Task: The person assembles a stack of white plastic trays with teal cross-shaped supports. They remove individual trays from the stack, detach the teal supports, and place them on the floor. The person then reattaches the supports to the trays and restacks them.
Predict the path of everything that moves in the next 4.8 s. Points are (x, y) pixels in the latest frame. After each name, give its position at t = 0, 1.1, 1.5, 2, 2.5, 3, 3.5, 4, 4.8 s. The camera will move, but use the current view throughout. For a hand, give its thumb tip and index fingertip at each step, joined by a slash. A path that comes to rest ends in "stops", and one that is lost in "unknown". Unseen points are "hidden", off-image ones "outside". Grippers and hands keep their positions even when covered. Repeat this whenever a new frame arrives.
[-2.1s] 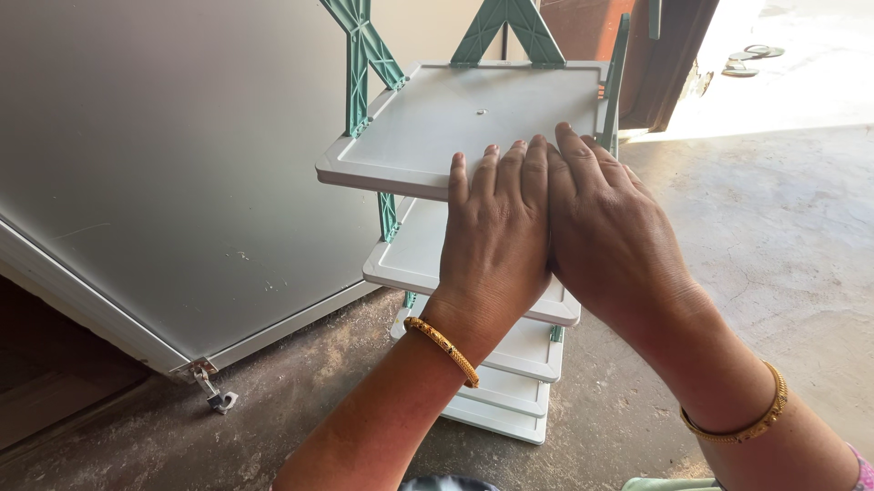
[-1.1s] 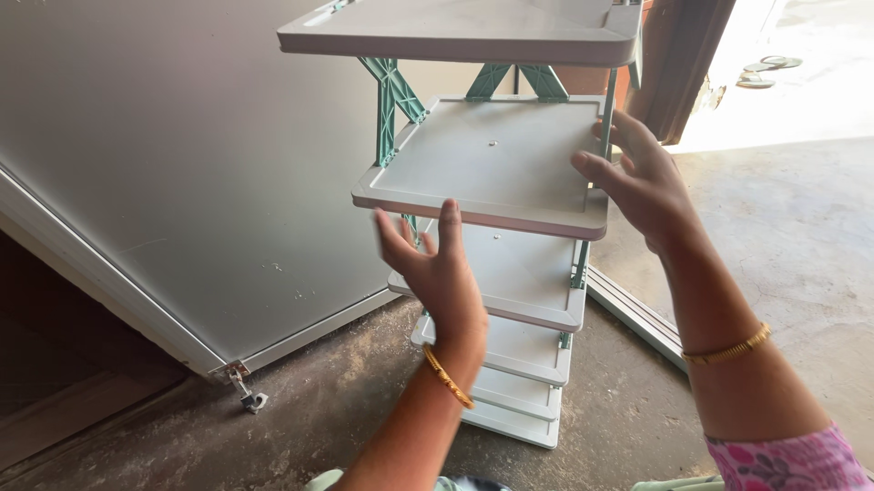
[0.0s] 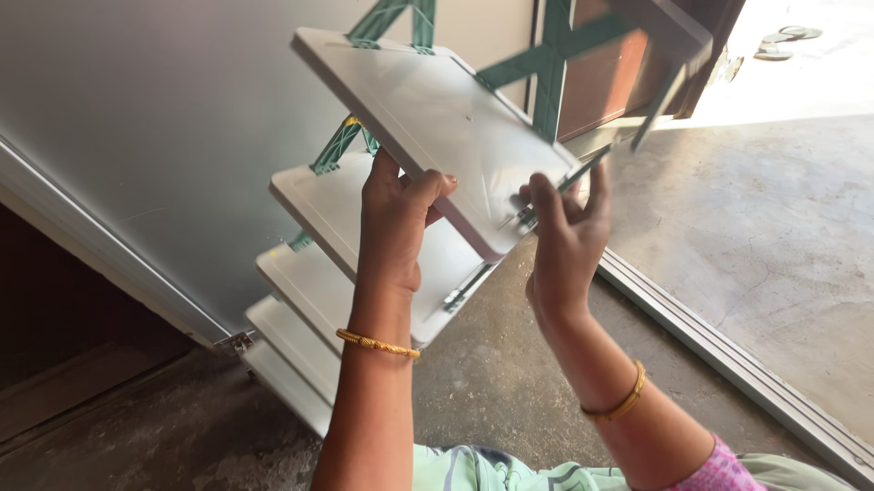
white tray rack with teal supports: (396, 232) (449, 312) (416, 335) (396, 355) (396, 352) (394, 354) (391, 351) (379, 362) (388, 360)
teal V-shaped support piece: (658, 106) (690, 351) (622, 380) (596, 393) (595, 382) (587, 379) (610, 371) (604, 384) (602, 386)
teal V-shaped support piece: (571, 181) (616, 345) (567, 367) (543, 382) (540, 379) (539, 381) (538, 383) (537, 388) (535, 396)
teal cross-shaped support: (554, 55) (618, 288) (570, 320) (547, 342) (543, 351) (539, 352) stops
white plastic tray: (666, 25) (682, 251) (625, 291) (598, 313) (586, 314) (579, 320) (582, 308) (577, 313) (585, 313)
left hand: (447, 179)/(438, 139) (581, 293)/(565, 284) (538, 323)/(525, 314) (522, 348)/(509, 336) (522, 339)/(508, 333) (568, 340)/(564, 318) (607, 386)/(601, 371) (593, 380)/(605, 379) (601, 389)/(608, 380)
right hand: (542, 184)/(592, 159) (606, 340)/(602, 339) (548, 363)/(543, 366) (525, 384)/(526, 384) (531, 381)/(554, 382) (620, 346)/(632, 339) (609, 371)/(616, 371) (611, 386)/(616, 379) (614, 387)/(614, 374)

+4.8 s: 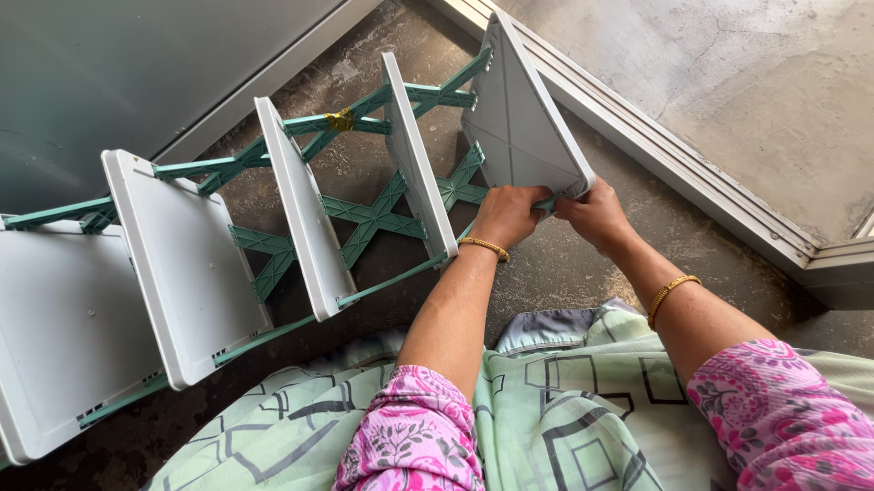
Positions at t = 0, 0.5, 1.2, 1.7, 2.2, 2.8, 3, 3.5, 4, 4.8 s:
white tray rack with teal supports: (259, 232) (272, 231) (266, 212) (275, 217) (256, 227) (257, 216) (255, 216) (259, 208) (278, 219) (272, 207)
teal V-shaped support piece: (544, 206) (550, 206) (548, 194) (546, 207) (522, 212) (536, 204) (533, 207) (540, 194) (558, 192) (559, 199)
white plastic tray: (522, 116) (532, 114) (529, 107) (537, 115) (530, 130) (529, 134) (528, 136) (530, 128) (540, 113) (540, 113)
left hand: (543, 210)/(551, 197) (545, 212)/(554, 200) (538, 201)/(531, 196) (532, 198)/(531, 200) (502, 208)/(502, 203) (504, 219)/(507, 212) (502, 218)/(505, 212) (501, 205)/(504, 197) (562, 225)/(546, 203) (536, 227)/(543, 217)
right hand: (557, 204)/(559, 187) (559, 201)/(560, 182) (552, 198)/(549, 197) (562, 167)/(557, 190) (540, 196)/(544, 196) (530, 212)/(533, 205) (532, 205)/(534, 201) (534, 204)/(537, 193) (595, 232)/(575, 211) (577, 228)/(581, 219)

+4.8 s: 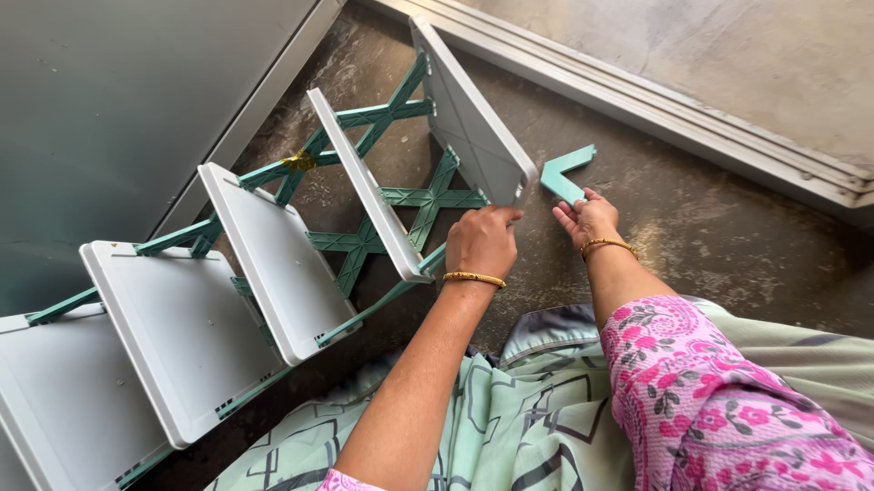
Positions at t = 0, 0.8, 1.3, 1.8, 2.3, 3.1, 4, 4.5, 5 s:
white tray rack with teal supports: (259, 273) (258, 284) (265, 262) (268, 269) (262, 270) (272, 273) (261, 275) (256, 296) (245, 307)
teal V-shaped support piece: (434, 256) (429, 271) (434, 247) (437, 254) (451, 246) (608, 31) (556, 166) (559, 198) (559, 198)
teal cross-shaped support: (433, 198) (422, 203) (438, 188) (440, 188) (436, 185) (441, 194) (436, 188) (437, 206) (405, 151)
white plastic tray: (472, 120) (472, 120) (472, 120) (472, 120) (472, 120) (472, 120) (472, 120) (468, 139) (453, 110)
left hand: (512, 227)/(518, 214) (417, 210)/(361, 157) (418, 225)/(404, 231) (413, 225)/(403, 235) (416, 239)/(403, 252) (415, 231)/(407, 246) (418, 233)/(413, 251) (396, 194)/(379, 203) (405, 210)/(393, 213)
right hand: (580, 202)/(585, 190) (405, 160)/(421, 164) (432, 248)/(423, 230) (433, 248)/(436, 243) (452, 232)/(447, 216) (685, 4)/(675, 9) (599, 129)/(612, 137) (475, 131)/(497, 115) (497, 149)/(501, 135)

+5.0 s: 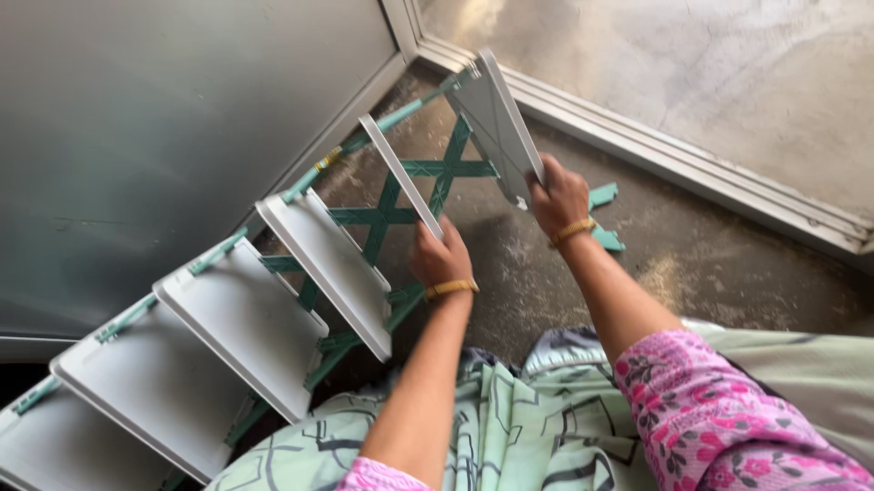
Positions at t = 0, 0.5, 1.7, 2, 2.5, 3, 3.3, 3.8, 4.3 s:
white tray rack with teal supports: (300, 293) (326, 309) (310, 311) (300, 315) (299, 313) (297, 311) (304, 311) stops
teal cross-shaped support: (448, 168) (444, 150) (441, 174) (440, 181) (435, 187) (444, 197) (447, 196) (439, 194) (436, 196)
white plastic tray: (494, 130) (513, 161) (503, 176) (502, 185) (499, 185) (500, 168) (508, 172) (501, 159) (501, 159)
left hand: (445, 218)/(434, 221) (496, 284)/(457, 255) (486, 185)/(482, 150) (501, 187)/(483, 158) (504, 190)/(487, 159) (502, 213)/(495, 181) (484, 221)/(465, 164) (411, 223)/(360, 195) (406, 223)/(367, 195)
right hand: (529, 169)/(532, 158) (547, 216)/(551, 217) (515, 182)/(524, 163) (512, 194)/(524, 183) (523, 194)/(520, 185) (532, 176)/(533, 165) (519, 189)/(522, 158) (456, 233)/(408, 181) (442, 198)/(405, 179)

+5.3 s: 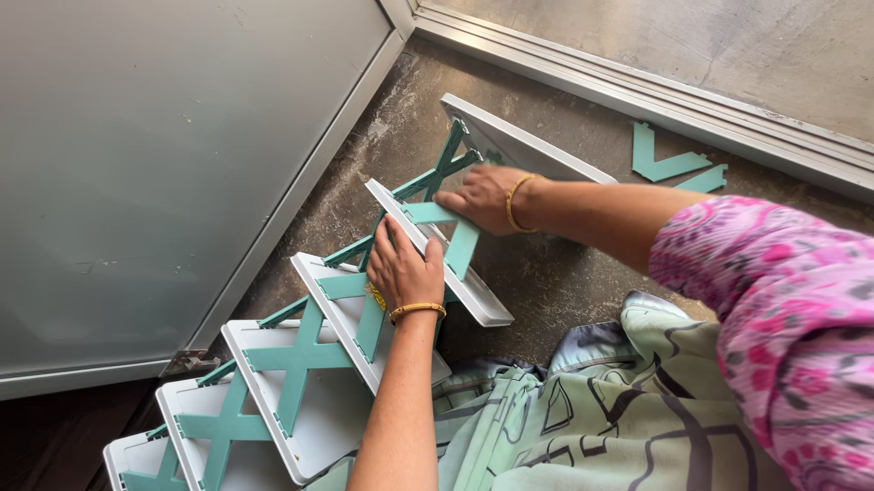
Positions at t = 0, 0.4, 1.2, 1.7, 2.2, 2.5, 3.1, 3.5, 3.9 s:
white tray rack with teal supports: (335, 348) (335, 344) (346, 319) (350, 303) stops
teal cross-shaped support: (467, 211) (464, 194) (464, 221) (472, 185) (469, 219) (475, 183) (464, 224) (474, 187) (464, 225)
right hand: (462, 210)/(439, 196) (459, 208)/(435, 184) (460, 235)/(429, 205) (461, 207)/(426, 188) (465, 232)/(431, 202) (460, 208)/(431, 185) (457, 249)/(430, 211) (464, 209)/(429, 191) (450, 252)/(429, 210)

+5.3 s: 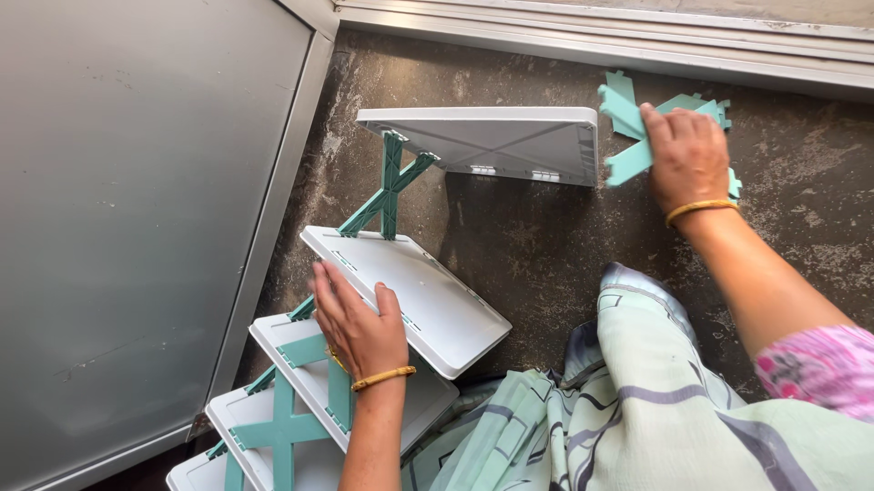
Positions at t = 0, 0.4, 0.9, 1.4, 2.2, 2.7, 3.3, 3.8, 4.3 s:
white tray rack with teal supports: (335, 382) (338, 375) (338, 375) (339, 374) (308, 381) (333, 369) (330, 378) (320, 378) (322, 363)
white plastic tray: (492, 142) (492, 142) (492, 142) (459, 133) (414, 155) (441, 135) (446, 159) (441, 160) (433, 132)
left hand: (384, 285)/(327, 260) (534, 261)/(511, 193) (459, 238)/(417, 182) (331, 231)/(326, 244) (286, 270)/(264, 278) (410, 262)/(341, 274) (472, 290)/(391, 281) (448, 205)/(417, 160) (463, 168)/(428, 138)
right hand: (661, 133)/(652, 114) (647, 134)/(633, 94) (578, 87)/(576, 52) (444, 119)/(446, 116) (473, 181)/(452, 158) (505, 172)/(503, 156) (498, 199)/(506, 150) (491, 198)/(481, 140) (503, 169)/(474, 135)

